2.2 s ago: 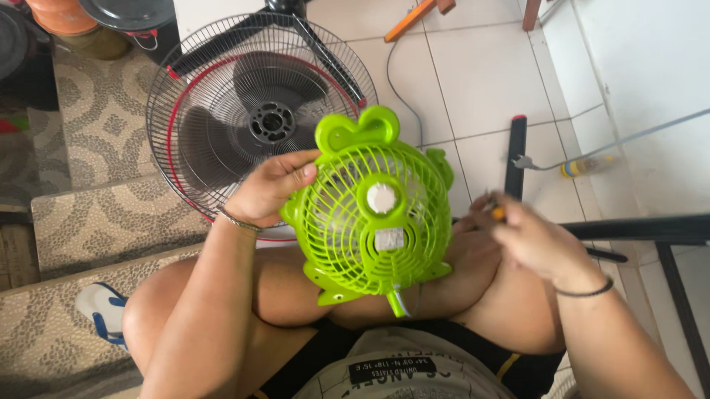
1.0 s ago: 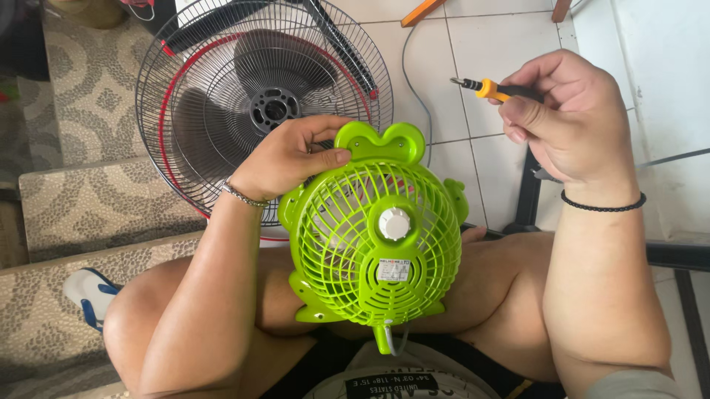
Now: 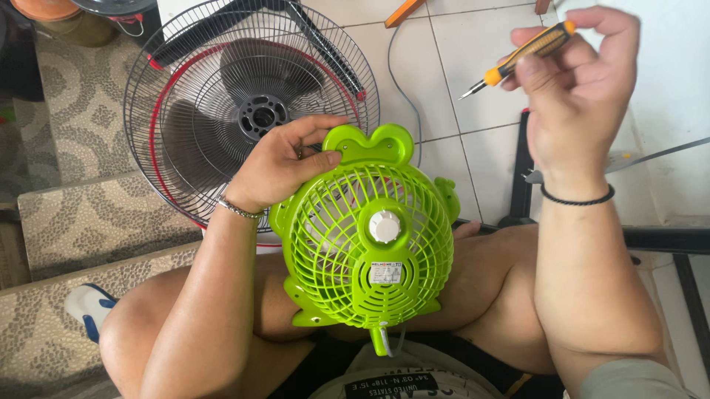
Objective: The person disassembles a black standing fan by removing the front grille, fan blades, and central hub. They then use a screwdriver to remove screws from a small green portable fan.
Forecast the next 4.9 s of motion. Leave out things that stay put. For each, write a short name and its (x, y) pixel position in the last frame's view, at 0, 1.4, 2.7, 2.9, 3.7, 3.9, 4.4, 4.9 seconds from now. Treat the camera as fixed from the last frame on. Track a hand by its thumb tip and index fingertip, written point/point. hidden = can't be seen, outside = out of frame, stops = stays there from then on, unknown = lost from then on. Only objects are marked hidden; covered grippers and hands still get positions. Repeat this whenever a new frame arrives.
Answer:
orange and black screwdriver: (524, 55) (375, 135) (360, 150) (359, 148) (363, 150) (363, 149) (360, 151) (352, 154)
left hand: (337, 157)/(349, 122) (334, 143)/(352, 124) stops
right hand: (525, 58)/(568, 26) (383, 141)/(392, 115) (369, 157)/(365, 142) (364, 165)/(367, 137) (364, 159)/(370, 139) (363, 163)/(370, 140) (358, 168)/(366, 144) (359, 170)/(352, 152)

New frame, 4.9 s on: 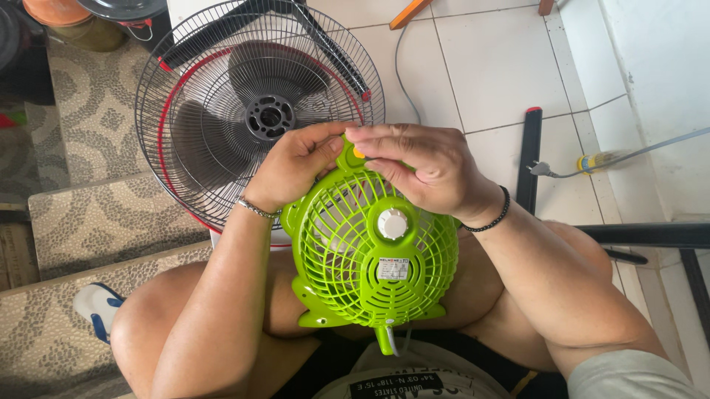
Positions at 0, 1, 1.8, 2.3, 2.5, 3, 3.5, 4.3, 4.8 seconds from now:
orange and black screwdriver: (359, 150) (362, 151) (367, 156) (361, 156) (365, 155) (366, 151) (386, 145) (369, 143) (367, 151)
right hand: (365, 165)/(359, 147) (368, 160)/(360, 139) (364, 168)/(360, 150) (366, 169)/(361, 149) (367, 171)/(365, 150) (372, 156)/(367, 141) (373, 154)/(374, 129) (372, 151)/(364, 130) (376, 159)/(369, 137)

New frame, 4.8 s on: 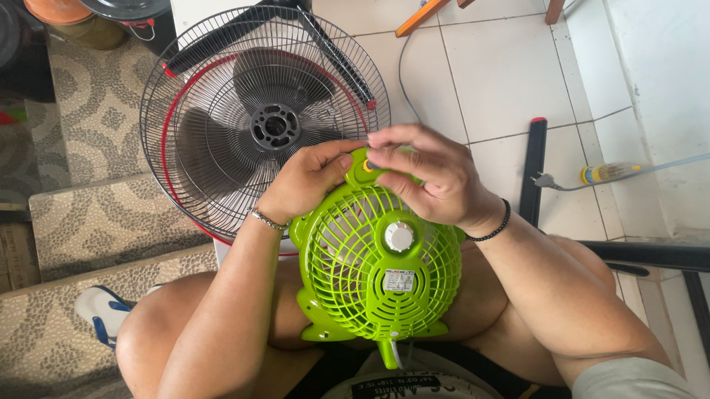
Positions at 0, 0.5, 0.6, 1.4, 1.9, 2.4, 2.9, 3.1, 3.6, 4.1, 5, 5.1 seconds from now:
orange and black screwdriver: (372, 164) (373, 162) (379, 159) (385, 159) (391, 163) (401, 156) (414, 159) (422, 155) (488, 92) (479, 118) (494, 97) (496, 94)
small silver screw: hidden hidden hidden hidden hidden (365, 168) (371, 167) (384, 158) (459, 68) (461, 94) hidden hidden
left hand: (351, 162)/(365, 147) (350, 161)/(363, 147) (349, 161)/(364, 147) (350, 161)/(365, 146) (350, 160)/(364, 146) (349, 160)/(364, 145) (349, 162)/(365, 146) (348, 163)/(364, 148) (346, 159)/(361, 146) (337, 168)/(350, 151) stops
right hand: (380, 172)/(374, 151) (378, 173)/(374, 148) (381, 166)/(379, 139) (379, 172)/(376, 145) (400, 168)/(395, 163) (407, 165)/(394, 158) (415, 173)/(397, 158) (424, 171)/(409, 154) (478, 95)/(475, 86) (469, 110)/(472, 108) (476, 86)/(477, 89) (483, 83)/(485, 86)

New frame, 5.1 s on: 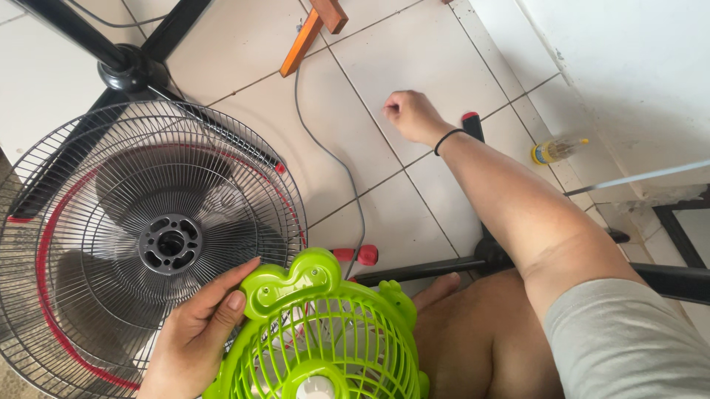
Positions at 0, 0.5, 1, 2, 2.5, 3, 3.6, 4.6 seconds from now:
small green portable fan: (319, 360) (318, 361) (315, 364) (312, 370) stops
orange and black screwdriver: (400, 121) (405, 106) (420, 114) (347, 271) (335, 278) (331, 267) (327, 267) (312, 284)
left hand: (243, 298)/(254, 265) (241, 299)/(252, 267) (239, 300)/(250, 266) (244, 283)/(259, 254) stops
right hand: (385, 112)/(388, 112) (395, 110)/(397, 108) (403, 93)/(401, 94) (344, 272)/(355, 236) (342, 281)/(350, 265) (335, 267)/(342, 255) (331, 269)/(339, 255) (318, 281)/(320, 276)

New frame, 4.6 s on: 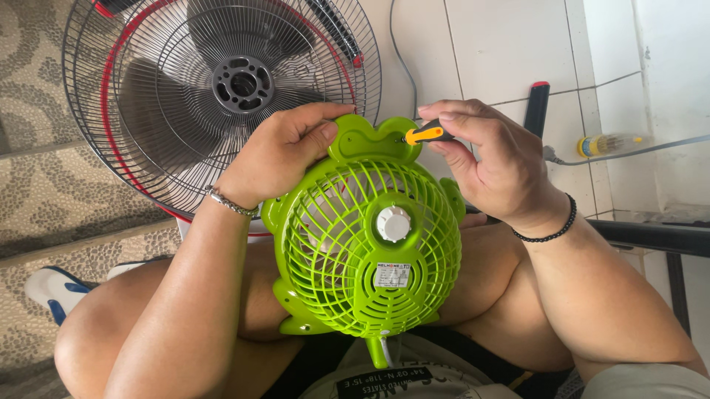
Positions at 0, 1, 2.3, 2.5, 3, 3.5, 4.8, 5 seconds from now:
orange and black screwdriver: (428, 133) (435, 130) (422, 137) (418, 142) (419, 140) (424, 140) (415, 143) (413, 149)
right hand: (427, 138)/(450, 119) (442, 135)/(460, 115) (430, 146)/(435, 126) (411, 160)/(425, 135) (408, 154)/(425, 127) (416, 147)/(431, 122) (415, 154)/(430, 139) (409, 178)/(423, 153)

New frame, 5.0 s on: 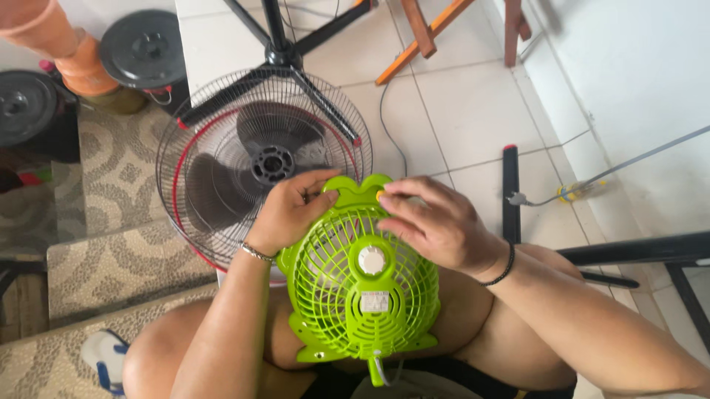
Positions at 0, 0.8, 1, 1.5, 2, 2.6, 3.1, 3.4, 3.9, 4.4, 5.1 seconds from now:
small green portable fan: (363, 277) (366, 275) (367, 278) (361, 260) stops
orange and black screwdriver: (383, 196) (398, 193) (402, 196) (390, 181) (394, 179) (399, 179) (401, 180) stops
left hand: (335, 197)/(339, 177) (342, 193)/(346, 171) (345, 192)/(349, 171) (332, 180)/(335, 158) (332, 188)/(333, 163) stops
right hand: (384, 218)/(388, 197) (404, 201)/(403, 185) (396, 210)/(405, 188) (395, 191)/(397, 175) (400, 192)/(404, 174) (402, 183)/(409, 162) (405, 184)/(403, 161) (399, 189)/(401, 158) (403, 185)/(406, 171) (403, 187)/(408, 179) (402, 188)/(405, 180)

